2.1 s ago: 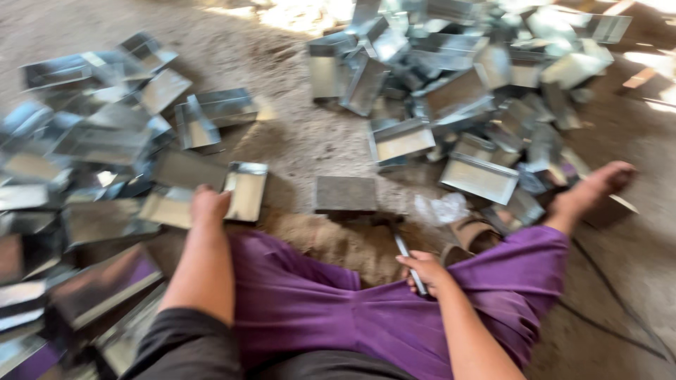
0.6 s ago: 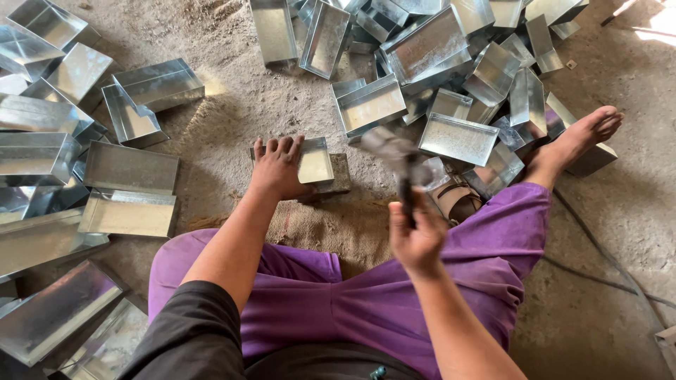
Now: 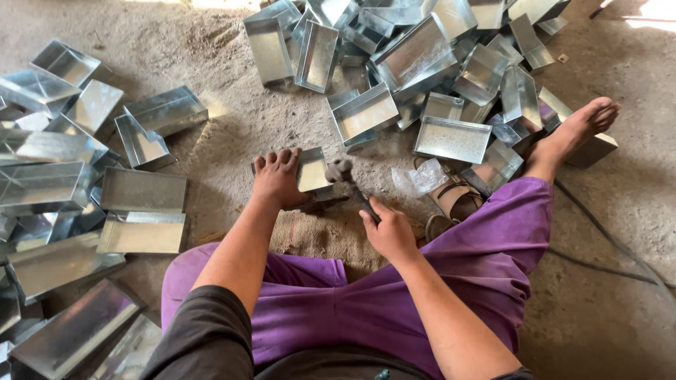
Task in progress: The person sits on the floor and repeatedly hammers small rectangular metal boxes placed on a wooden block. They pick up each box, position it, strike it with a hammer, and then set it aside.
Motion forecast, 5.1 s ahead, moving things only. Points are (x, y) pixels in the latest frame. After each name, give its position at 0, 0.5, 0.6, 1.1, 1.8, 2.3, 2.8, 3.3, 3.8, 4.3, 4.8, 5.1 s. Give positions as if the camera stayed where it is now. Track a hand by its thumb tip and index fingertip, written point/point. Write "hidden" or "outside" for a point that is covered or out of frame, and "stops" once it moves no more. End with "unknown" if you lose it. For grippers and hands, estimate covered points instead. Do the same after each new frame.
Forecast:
ball-peen hammer: (354, 190) (442, 177) (443, 183) (385, 179) (561, 228) (401, 182) (372, 193) (564, 226) (397, 191) (365, 199) (372, 196) (395, 171)
small rectangular sheet-metal box: (296, 172) (287, 199) (288, 198) (294, 191) (319, 169) (321, 169) (320, 171) (283, 205) (286, 208) (292, 181) (307, 169) (330, 176)
left hand: (313, 201)/(297, 146) (303, 180)/(278, 161) (304, 179)/(279, 162) (303, 181)/(286, 150) (338, 201)/(292, 152) (337, 198)/(296, 152) (334, 203)/(295, 153) (294, 190)/(269, 174) (303, 203)/(278, 162) (314, 202)/(292, 151) (286, 164)/(287, 153) (310, 182)/(301, 165)
right hand: (362, 213)/(367, 200) (424, 206)/(434, 186) (418, 207)/(429, 185) (388, 207)/(390, 194) (489, 226)/(526, 195) (391, 209)/(398, 183) (379, 214)/(384, 192) (509, 223)/(529, 188) (390, 199)/(394, 199) (369, 213)/(377, 199) (378, 218)/(377, 212) (394, 193)/(398, 180)

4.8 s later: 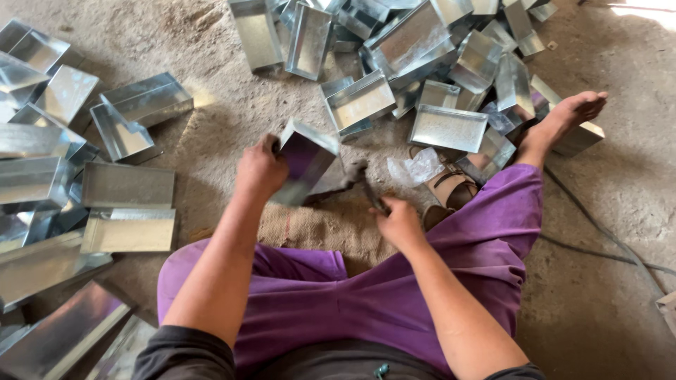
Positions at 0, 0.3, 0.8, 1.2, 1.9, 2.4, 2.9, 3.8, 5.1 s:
ball-peen hammer: (369, 190) (397, 166) (348, 150) (395, 170) (398, 176) (332, 195) (362, 188) (515, 133) (420, 156)
small rectangular sheet-metal box: (303, 161) (326, 170) (333, 172) (320, 177) (290, 166) (290, 157) (285, 163) (329, 174) (282, 173)
left hand: (281, 156)/(282, 145) (305, 176)/(296, 157) (312, 178)/(301, 159) (298, 179)/(290, 156) (272, 157)/(269, 154) (266, 152)/(263, 139) (298, 168)/(316, 155) (305, 172)/(303, 157) (287, 167)/(297, 159)
right hand: (375, 212)/(374, 206) (397, 189)/(400, 175) (370, 187)/(360, 155) (387, 191)/(386, 178) (397, 207)/(406, 182) (345, 213)/(345, 191) (365, 210)/(370, 194) (439, 178)/(457, 145) (407, 185)/(410, 171)

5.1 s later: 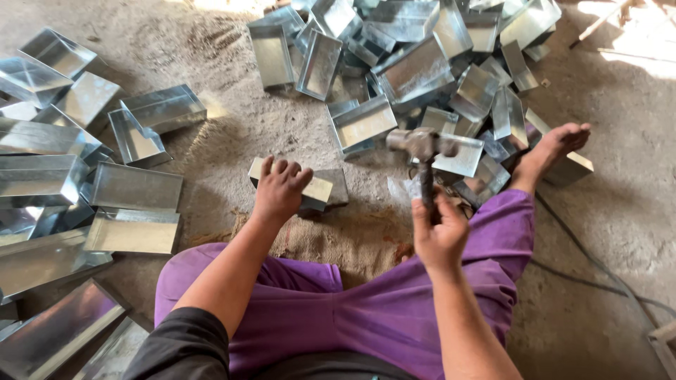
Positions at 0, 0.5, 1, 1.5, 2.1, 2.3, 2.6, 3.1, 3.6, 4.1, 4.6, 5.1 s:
ball-peen hammer: (426, 174) (377, 193) (381, 193) (384, 194) (409, 189) (434, 183) (373, 187) (587, 201) (487, 195) (403, 178) (373, 199) (362, 195)
small rectangular sheet-metal box: (292, 185) (293, 192) (303, 188) (288, 187) (293, 182) (295, 179) (295, 180) (300, 181) (300, 182) (295, 182) (303, 195) (299, 193)
left hand: (297, 179)/(307, 173) (298, 174)/(308, 160) (306, 186)/(272, 153) (266, 179)/(257, 169) (311, 180)/(313, 175) (313, 178)/(315, 173) (312, 178)/(314, 174) (318, 187)/(322, 167) (309, 177)/(313, 167) (306, 177)/(309, 169) (309, 178)/(307, 163) (312, 189)/(301, 161)
right hand: (413, 201)/(416, 187) (380, 216)/(386, 201) (385, 214)/(391, 200) (387, 216)/(394, 202) (406, 210)/(409, 199) (417, 209)/(424, 192) (374, 205)/(378, 201) (535, 209)/(543, 190) (451, 207)/(449, 203) (388, 199)/(388, 192) (374, 215)/(378, 211) (359, 206)/(361, 199)

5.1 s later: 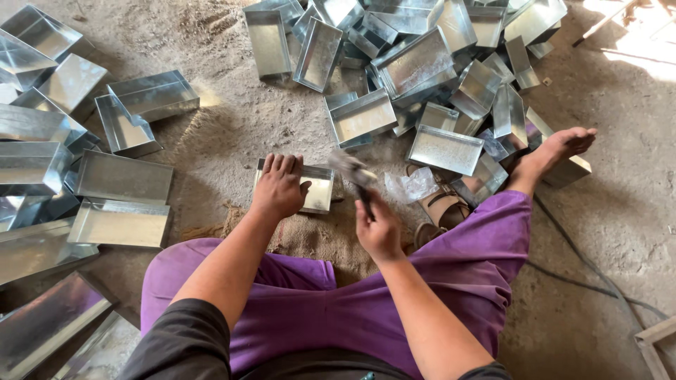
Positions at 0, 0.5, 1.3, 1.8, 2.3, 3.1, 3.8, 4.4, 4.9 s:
ball-peen hammer: (360, 190) (384, 184) (360, 192) (476, 186) (380, 183) (370, 190) (387, 201) (396, 201) (469, 157)
small rectangular sheet-metal box: (296, 186) (301, 184) (292, 176) (285, 199) (292, 199) (316, 164) (301, 172) (308, 178) (338, 180)
left hand: (309, 182)/(298, 153) (317, 217)/(305, 155) (306, 205)/(289, 148) (299, 191)/(270, 161) (307, 201)/(277, 155) (333, 190)/(295, 143) (317, 202)/(286, 145) (290, 167)/(289, 159) (313, 181)/(307, 164)
right hand: (357, 202)/(359, 194) (380, 202)/(385, 196) (359, 210)/(364, 200) (443, 210)/(448, 190) (381, 205)/(382, 196) (381, 211)/(387, 192) (389, 220)/(398, 206) (396, 225)/(404, 208) (412, 198)/(428, 169)

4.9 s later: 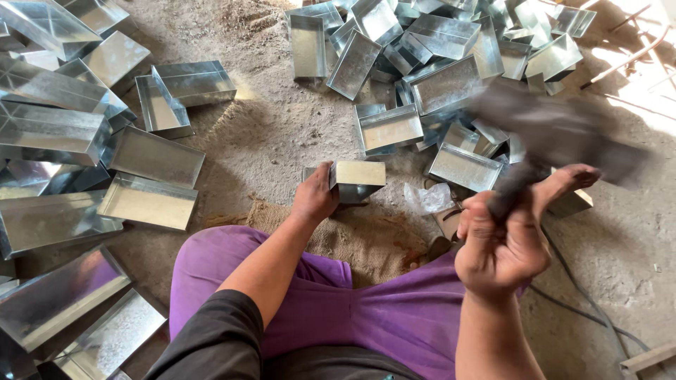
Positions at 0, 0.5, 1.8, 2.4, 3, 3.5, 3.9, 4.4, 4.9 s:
ball-peen hammer: (523, 174) (376, 187) (376, 266) (384, 249) (484, 271) (442, 302) (481, 264) (450, 271) (429, 254)
small rectangular sheet-metal box: (358, 182) (362, 180) (362, 248) (607, 120) hidden hidden hidden hidden hidden
small rectangular sheet-metal box: (111, 336) (111, 336) (111, 336) (111, 336) (111, 336) (111, 336) (122, 313) (129, 265) (325, 163)
left hand: (333, 180)/(330, 161) (338, 178)/(334, 163) (383, 229)/(376, 202) (397, 182)/(391, 174) (80, 216)/(93, 206) (44, 288)/(49, 278) (171, 317)/(149, 298) (117, 288)/(116, 277) (314, 171)/(320, 167)
right hand: (458, 206)/(480, 180) (381, 215)/(392, 192) (367, 242)/(369, 244) (374, 244)/(376, 248) (485, 282)/(457, 268) (433, 263)/(424, 260) (476, 256)/(465, 248) (443, 269)/(442, 258) (418, 261)/(417, 252)

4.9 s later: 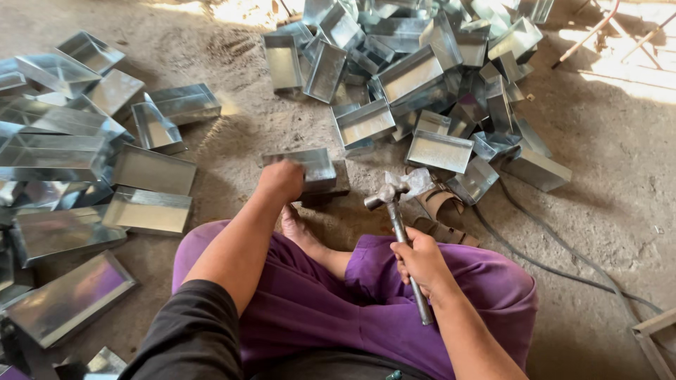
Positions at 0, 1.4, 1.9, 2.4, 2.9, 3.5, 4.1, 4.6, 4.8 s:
ball-peen hammer: (401, 237) (433, 164) (375, 188) (394, 171) (367, 179) (391, 181) (370, 195) (381, 183) (405, 155)
small rectangular sheet-metal box: (301, 171) (288, 201) (297, 179) (316, 164) (318, 162) (281, 207) (287, 197) (318, 178) (332, 185)
left hand: (294, 180)/(300, 176) (303, 183)/(278, 171) (311, 188)/(284, 143) (324, 189)/(297, 142) (323, 189)/(297, 137) (292, 187)/(275, 183) (303, 198)/(287, 157) (297, 175)/(293, 157) (306, 182)/(301, 163)
right hand: (392, 244)/(391, 238) (403, 186)/(411, 168) (370, 197)/(373, 197) (383, 186)/(383, 174) (366, 191)/(372, 186) (379, 197)/(380, 185) (364, 198)/(366, 209) (373, 195)/(379, 193) (397, 177)/(397, 175)

